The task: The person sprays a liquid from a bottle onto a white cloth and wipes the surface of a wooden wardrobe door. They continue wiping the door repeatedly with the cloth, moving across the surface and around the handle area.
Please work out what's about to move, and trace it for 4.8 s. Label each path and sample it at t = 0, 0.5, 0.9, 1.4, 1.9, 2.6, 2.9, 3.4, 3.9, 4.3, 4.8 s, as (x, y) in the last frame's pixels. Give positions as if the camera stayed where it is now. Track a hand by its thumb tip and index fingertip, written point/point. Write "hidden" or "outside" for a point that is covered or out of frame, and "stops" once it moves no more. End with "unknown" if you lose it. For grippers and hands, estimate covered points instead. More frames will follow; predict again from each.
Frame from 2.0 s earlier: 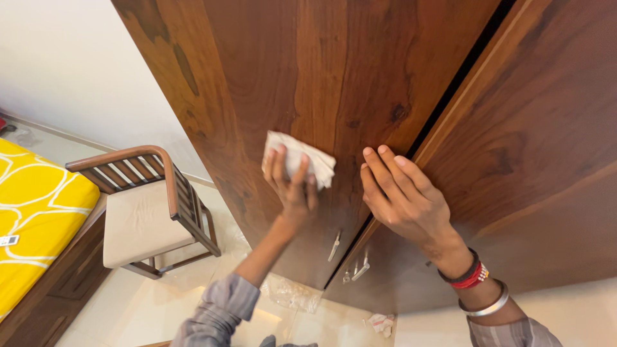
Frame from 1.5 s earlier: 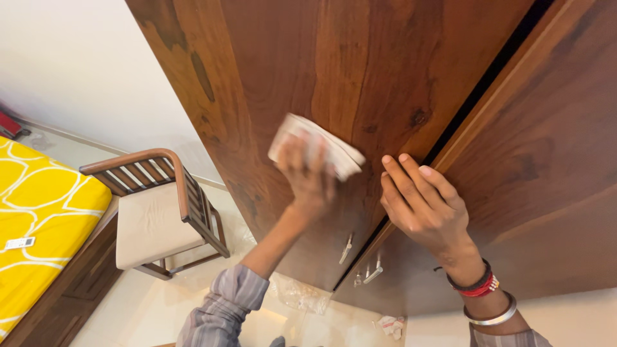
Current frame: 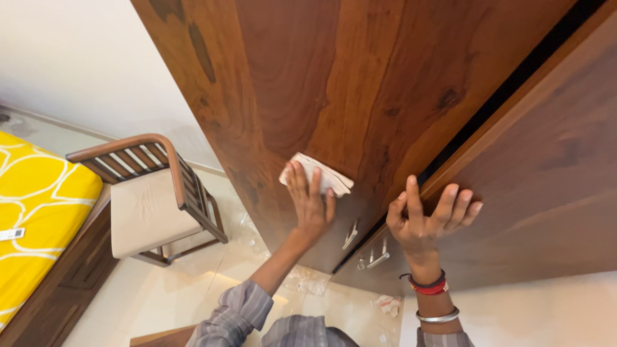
folded white cloth: (316, 176) (345, 190) (307, 157) (281, 146) (265, 143) (222, 109) (287, 125) (204, 97) (276, 104) (353, 144) (258, 98)
left hand: (330, 187)/(315, 166) (355, 198)/(344, 178) (323, 171)/(300, 150) (297, 161)/(271, 137) (282, 153)/(256, 128) (234, 124)/(204, 99) (302, 146)/(297, 118) (219, 108)/(180, 87) (289, 123)/(264, 93) (366, 162)/(368, 136) (280, 113)/(241, 88)
right hand: (404, 195)/(410, 177) (406, 196)/(408, 179) (401, 203)/(403, 186) (387, 210)/(388, 193) (335, 147)/(338, 120) (337, 154)/(333, 126) (338, 161)/(338, 132) (349, 169)/(357, 150) (376, 205)/(371, 182) (411, 194)/(403, 168) (427, 188)/(414, 170)

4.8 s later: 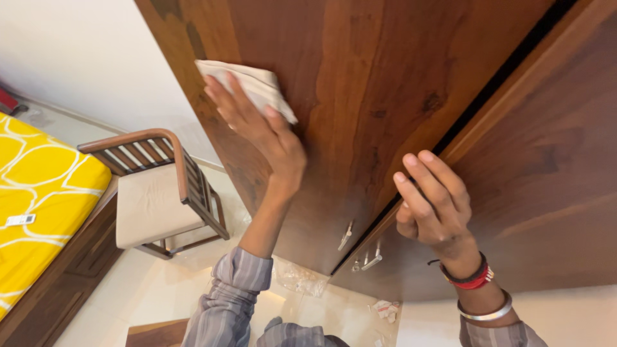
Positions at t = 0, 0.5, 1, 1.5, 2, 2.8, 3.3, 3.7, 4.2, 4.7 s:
folded white cloth: (247, 89) (368, 115) (402, 144) (417, 112) (274, 90) (245, 101) (331, 144) (289, 135) (245, 105) (290, 89)
left hand: (268, 105)/(231, 78) (375, 141)/(364, 104) (418, 170)/(439, 147) (429, 149)/(448, 121) (300, 112)/(261, 82) (267, 113)/(224, 95) (346, 162)/(328, 135) (315, 155)/(281, 136) (262, 121)/(225, 99) (302, 122)/(285, 83)
right hand: (410, 191)/(398, 173) (422, 194)/(421, 168) (431, 190)/(433, 165) (438, 190)/(446, 166) (441, 192)/(448, 168) (436, 190)/(443, 166) (435, 190)/(443, 169) (429, 187)/(438, 167) (437, 185)/(445, 164) (437, 192)/(451, 168)

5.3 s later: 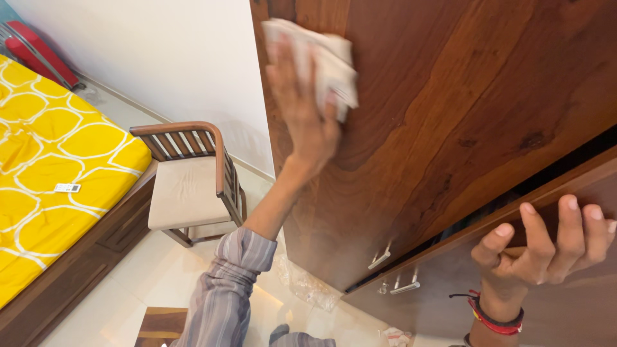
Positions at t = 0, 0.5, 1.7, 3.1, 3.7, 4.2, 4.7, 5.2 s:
folded white cloth: (313, 66) (348, 75) (518, 109) (428, 174) (323, 125) (337, 155) (355, 186) (269, 75)
left hand: (330, 90)/(308, 48) (359, 105)/(346, 63) (503, 137)/(548, 109) (430, 191)/(427, 163) (339, 138)/(309, 117) (344, 165)/(328, 145) (353, 196)/(348, 174) (274, 88)/(250, 54)
right hand: (506, 229)/(526, 209) (508, 228)/(529, 210) (515, 230)/(524, 215) (523, 237)/(528, 221) (514, 237)/(514, 219) (508, 232)/(512, 216) (473, 226)/(483, 212) (376, 186)/(385, 178)

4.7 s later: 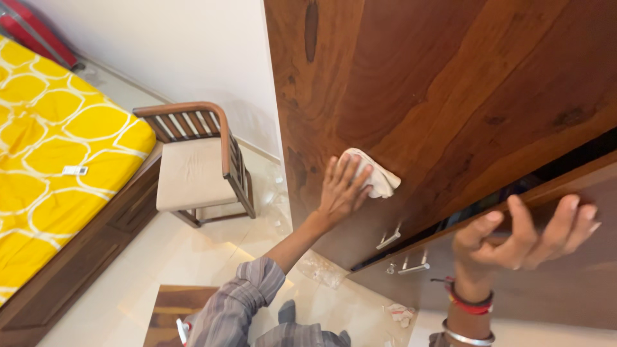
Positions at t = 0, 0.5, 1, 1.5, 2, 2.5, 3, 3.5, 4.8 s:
folded white cloth: (371, 173) (285, 59) (292, 43) (280, 8) (305, 4) (298, 8) outside outside (334, 0)
left hand: (368, 183)/(365, 161) (290, 74)/(264, 37) (294, 62)/(278, 25) (272, 14)/outside (293, 5)/outside (283, 31)/outside outside (326, 6)/outside (323, 13)/outside
right hand: (503, 215)/(513, 200) (401, 176)/(410, 166) (335, 111)/(341, 100) (284, 66)/(293, 50) (261, 31)/(303, 30) (275, 50)/(294, 39) (287, 44)/(300, 34) (288, 42)/(301, 35) (290, 31)/(304, 25)

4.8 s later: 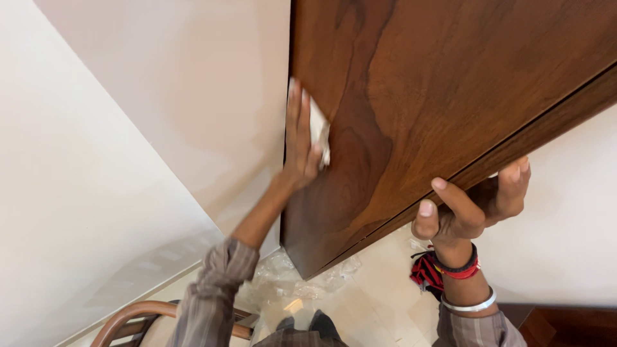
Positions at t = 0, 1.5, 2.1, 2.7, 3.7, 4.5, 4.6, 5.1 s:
folded white cloth: (312, 123) (369, 92) (368, 101) (417, 145) (417, 132) (382, 180) (390, 186) (498, 125)
left hand: (316, 143)/(304, 97) (370, 136)/(370, 75) (374, 130)/(364, 70) (426, 189)/(431, 131) (425, 162)/(418, 114) (406, 198)/(406, 174) (412, 217)/(400, 201) (395, 189)/(373, 149)
right hand: (429, 199)/(439, 181) (431, 198)/(439, 176) (433, 202)/(467, 180) (446, 210)/(451, 176) (425, 212)/(426, 177) (395, 254)/(394, 214) (414, 248)/(411, 197) (493, 131)/(533, 92)

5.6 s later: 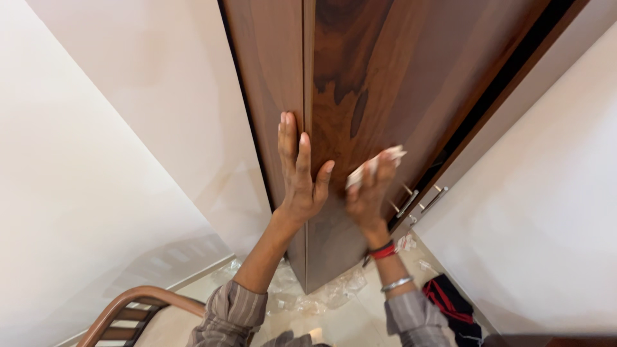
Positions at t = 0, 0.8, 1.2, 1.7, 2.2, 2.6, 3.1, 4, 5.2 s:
folded white cloth: (375, 167) (409, 118) (382, 147) (363, 137) (384, 109) (401, 130) (408, 138) (392, 113) (479, 59)
left hand: (331, 160)/(304, 134) (325, 161)/(320, 142) (318, 166)/(320, 143) (317, 167)/(318, 144) (315, 168)/(315, 144) (316, 166)/(325, 144) (328, 167)/(324, 149) (328, 165)/(320, 146) (331, 169)/(323, 152)
right hand: (352, 182)/(368, 161) (396, 128)/(424, 97) (364, 164)/(380, 137) (345, 158)/(368, 127) (362, 132)/(391, 98) (389, 138)/(418, 109) (409, 141)/(437, 116) (374, 137)/(396, 103) (458, 79)/(490, 51)

